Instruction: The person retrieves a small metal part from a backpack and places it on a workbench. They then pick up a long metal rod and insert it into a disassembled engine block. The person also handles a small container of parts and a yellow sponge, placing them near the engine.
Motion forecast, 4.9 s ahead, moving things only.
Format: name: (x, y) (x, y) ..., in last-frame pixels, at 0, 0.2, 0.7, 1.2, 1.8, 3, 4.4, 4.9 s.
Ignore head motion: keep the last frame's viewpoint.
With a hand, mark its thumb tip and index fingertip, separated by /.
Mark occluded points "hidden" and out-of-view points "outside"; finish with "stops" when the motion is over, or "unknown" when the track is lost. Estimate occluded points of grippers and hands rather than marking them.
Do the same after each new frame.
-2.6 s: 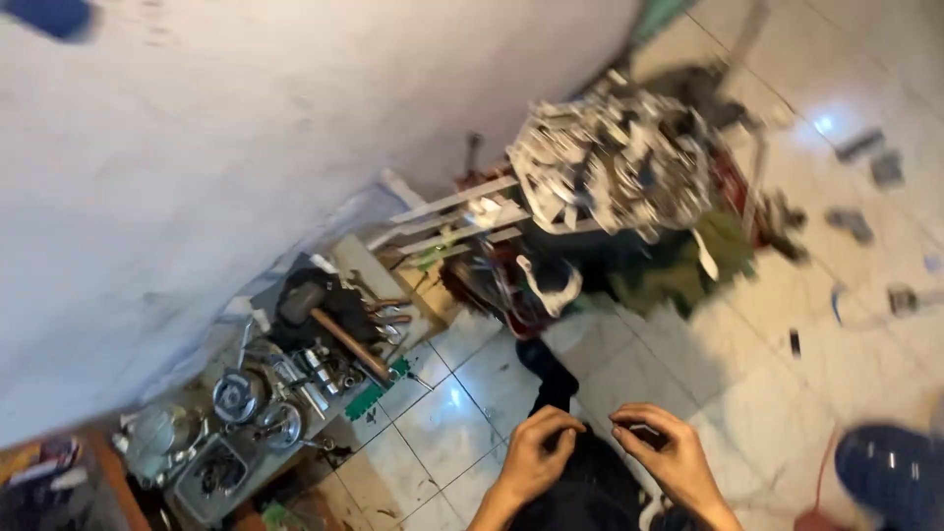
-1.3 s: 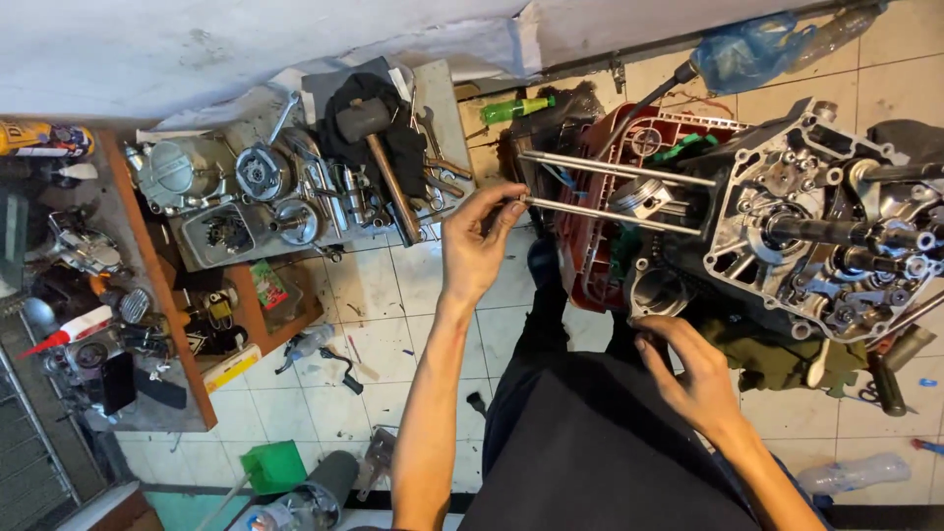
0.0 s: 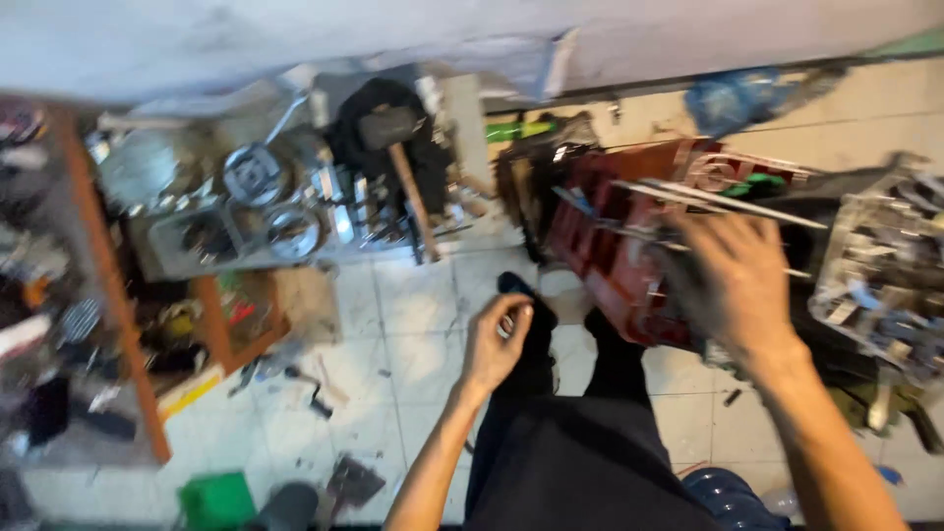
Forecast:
left hand: (530, 303)/(530, 295) (497, 343)/(498, 337) (486, 350)/(485, 345) (449, 357)/(448, 351) (396, 337)/(394, 334) (267, 308)/(269, 304) (294, 299)/(296, 293) (268, 317)/(270, 312)
right hand: (662, 254)/(669, 219) (676, 224)/(680, 206) (685, 215)/(685, 200) (658, 241)/(659, 225) (524, 248)/(529, 232) (324, 251)/(329, 246) (331, 191)/(334, 185) (233, 236)/(232, 230)

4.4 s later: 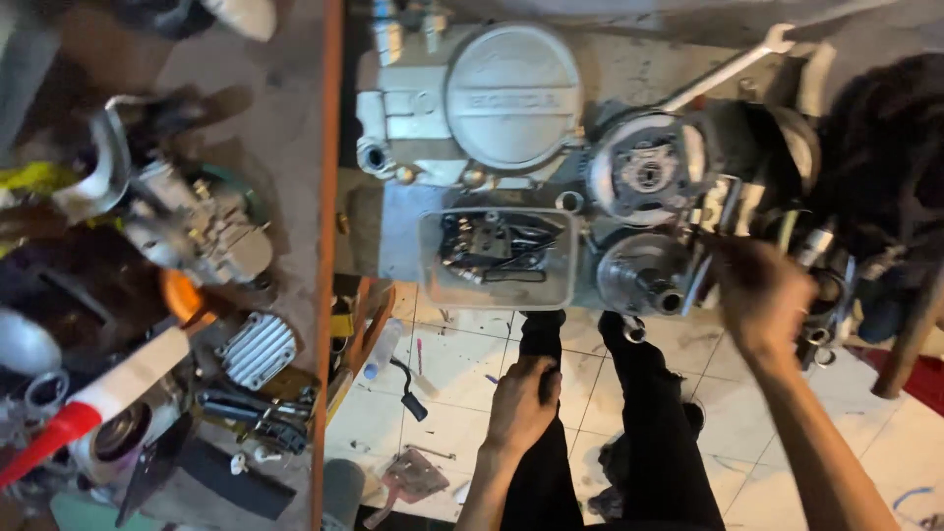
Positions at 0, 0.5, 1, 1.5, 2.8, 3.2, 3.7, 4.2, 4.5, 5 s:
clear plastic parts container: (497, 258) (485, 256) (489, 255) (489, 256) (523, 276) (516, 276) (520, 262) (510, 262) (514, 259) (526, 257)
left hand: (555, 377)/(549, 363) (485, 379)/(482, 368) (497, 379)/(493, 368) (499, 378)/(495, 367) (500, 373)/(496, 360) (516, 338)/(515, 314) (502, 306)/(498, 283) stops
right hand: (725, 251)/(731, 241) (546, 289)/(542, 276) (497, 270)/(482, 234) (525, 311)/(541, 293) (510, 297)/(499, 275) (514, 277)/(496, 239) (502, 284)/(496, 240) (547, 274)/(550, 248) (545, 272)/(565, 239) (544, 329)/(526, 294)

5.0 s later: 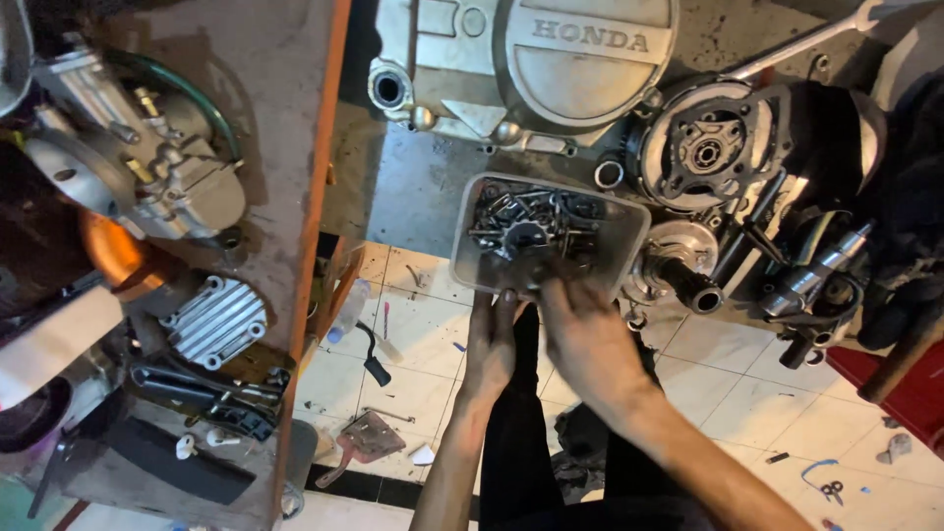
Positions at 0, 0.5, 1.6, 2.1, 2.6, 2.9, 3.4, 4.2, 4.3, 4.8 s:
left hand: (509, 298)/(501, 264) (505, 297)/(488, 260) (507, 297)/(486, 259) (507, 296)/(483, 257) (506, 299)/(484, 264) (509, 299)/(489, 262) (664, 348)/(659, 341) outside outside outside
right hand: (560, 323)/(544, 283) (568, 283)/(584, 254) (557, 299)/(560, 251) (556, 341)/(562, 283) (585, 250)/(583, 252) (594, 224)/(583, 224) (851, 464)/(849, 456) outside outside outside

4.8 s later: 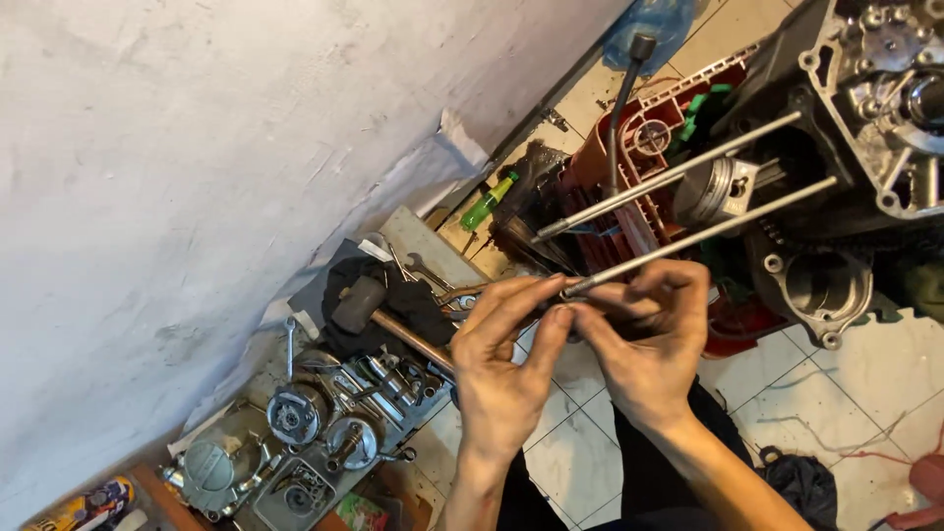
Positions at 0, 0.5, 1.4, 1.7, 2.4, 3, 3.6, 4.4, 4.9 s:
small metal nut: (565, 292) (553, 297) (559, 297) (559, 297) (563, 292) (562, 291) (589, 281) (563, 292) (568, 292)
left hand: (559, 318)/(555, 283) (548, 307)/(554, 285) (562, 311)/(553, 289) (562, 314)/(554, 300) (570, 311)/(548, 275) (566, 310)/(556, 287) (592, 312)/(579, 284) (573, 308)/(561, 281) (579, 309)/(561, 278)
right hand: (579, 308)/(631, 283) (566, 308)/(600, 301) (589, 302)/(586, 270) (591, 298)/(586, 270) (591, 301)/(584, 272) (592, 299)/(586, 268) (606, 287)/(603, 261) stops

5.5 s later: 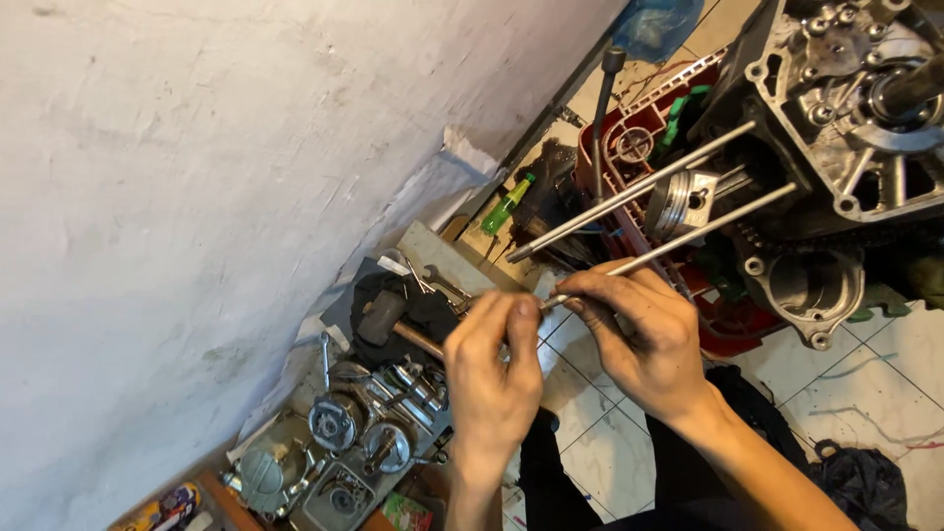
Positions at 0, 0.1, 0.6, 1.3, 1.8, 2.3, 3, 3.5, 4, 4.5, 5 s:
left hand: (535, 302)/(530, 293) (534, 311)/(516, 288) (550, 312)/(538, 298) (561, 320)/(532, 288) (551, 314)/(540, 290) (559, 313)/(532, 290) (551, 315)/(535, 289) (556, 308)/(545, 292) (556, 322)/(551, 296) (559, 323)/(557, 305) (558, 318)/(544, 297)

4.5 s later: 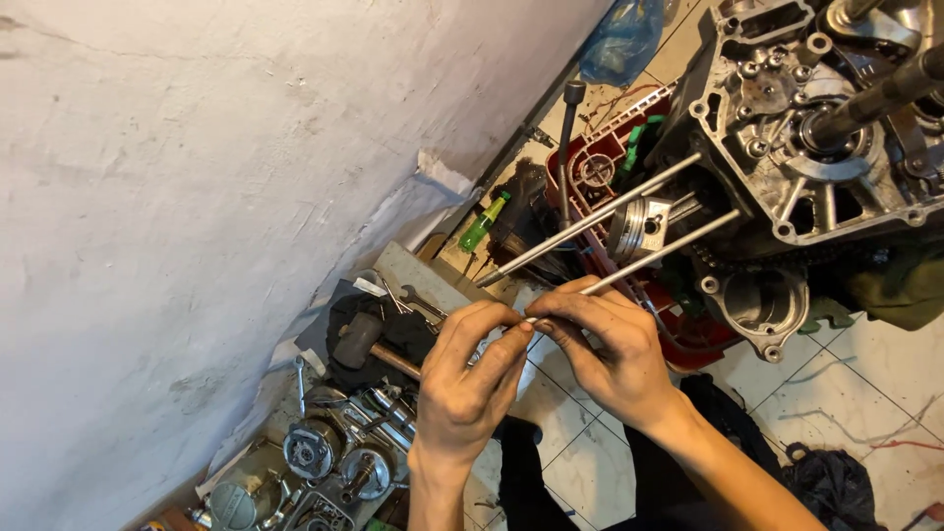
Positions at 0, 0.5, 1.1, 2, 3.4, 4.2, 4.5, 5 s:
left hand: (530, 344)/(527, 327) (529, 340)/(514, 320) (524, 339)/(517, 318) (519, 339)/(505, 319) (521, 338)/(510, 321) (514, 335)/(505, 325) (468, 362)/(466, 356) (412, 512)/(408, 508)
right hand: (545, 324)/(536, 301) (547, 321)/(536, 300) (549, 325)/(537, 303) (550, 324)/(534, 301) (543, 322)/(531, 314) (543, 320)/(532, 307) (608, 312)/(604, 293) (420, 452)/(422, 444)

